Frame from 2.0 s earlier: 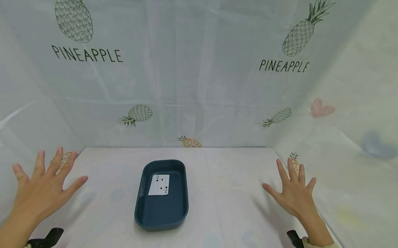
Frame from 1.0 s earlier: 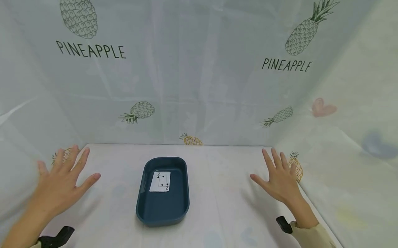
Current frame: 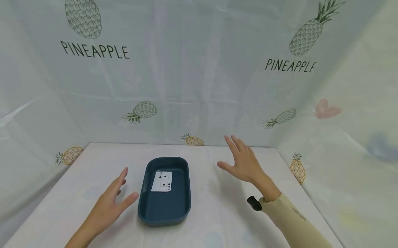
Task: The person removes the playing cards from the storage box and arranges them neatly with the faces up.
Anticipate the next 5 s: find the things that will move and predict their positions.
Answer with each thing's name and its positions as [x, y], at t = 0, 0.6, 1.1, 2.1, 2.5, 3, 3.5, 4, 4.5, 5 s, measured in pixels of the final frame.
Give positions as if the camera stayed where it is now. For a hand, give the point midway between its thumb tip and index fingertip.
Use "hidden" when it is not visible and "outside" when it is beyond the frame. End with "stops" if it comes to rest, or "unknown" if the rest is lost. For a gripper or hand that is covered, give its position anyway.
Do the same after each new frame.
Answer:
two of spades playing card: [162, 181] [162, 181] [162, 181] [162, 181] [161, 181] [161, 181] [162, 180] [165, 179] [169, 175] [192, 168]
left hand: [130, 181] [144, 192] [147, 198] stops
right hand: [223, 151] [194, 155] [173, 166] [159, 180] [160, 184] [162, 184] [162, 183] [163, 182] [167, 178] [190, 171]

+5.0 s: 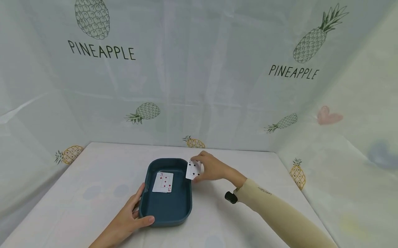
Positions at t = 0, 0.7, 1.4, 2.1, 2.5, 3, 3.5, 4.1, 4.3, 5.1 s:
two of spades playing card: [193, 170] [207, 175] [204, 178] [204, 180] stops
right hand: [192, 173] [206, 178] [203, 181] [204, 184] [204, 184] [204, 184] [204, 183] [188, 170] [177, 172] [161, 182]

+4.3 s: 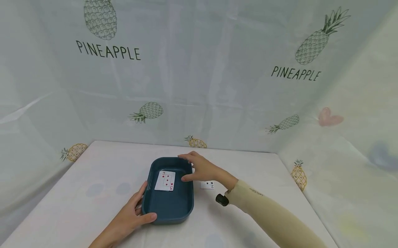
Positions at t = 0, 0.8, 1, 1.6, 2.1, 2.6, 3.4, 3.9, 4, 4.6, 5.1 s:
three of diamonds playing card: [166, 180] [166, 180] [165, 180] [165, 180] [166, 180] [167, 180] [175, 176] [198, 173] [204, 172] [222, 177] [223, 180]
right hand: [180, 170] [164, 180] [163, 182] [165, 183] [165, 183] [165, 183] [172, 179] [197, 174] [203, 174] [223, 179] [223, 183]

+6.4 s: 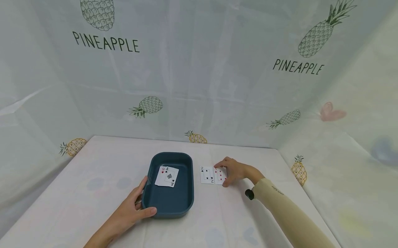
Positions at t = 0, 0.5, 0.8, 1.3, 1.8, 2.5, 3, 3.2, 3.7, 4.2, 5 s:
right hand: [221, 179] [220, 179] [220, 179] [219, 179] [219, 179] [211, 169] [192, 162] [184, 164] [170, 170] [166, 176] [167, 177]

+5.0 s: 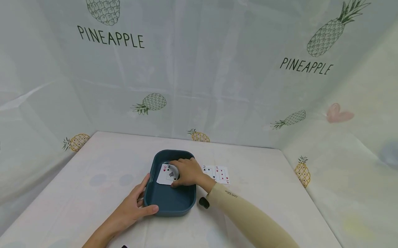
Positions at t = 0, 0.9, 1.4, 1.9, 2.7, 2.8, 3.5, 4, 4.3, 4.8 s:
ace of spades playing card: [171, 174] [172, 171] [185, 165] [213, 167] [239, 175] [239, 175] [235, 176] stops
right hand: [169, 176] [170, 172] [185, 167] [213, 170] [241, 177] [241, 178] [236, 179] stops

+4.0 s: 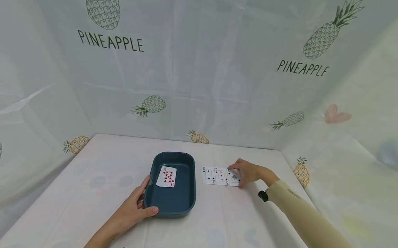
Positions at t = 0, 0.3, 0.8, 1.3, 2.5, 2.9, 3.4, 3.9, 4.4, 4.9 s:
right hand: [235, 182] [235, 181] [235, 181] [235, 181] [185, 168] [171, 172] [166, 176] [167, 179] [167, 181] [168, 183]

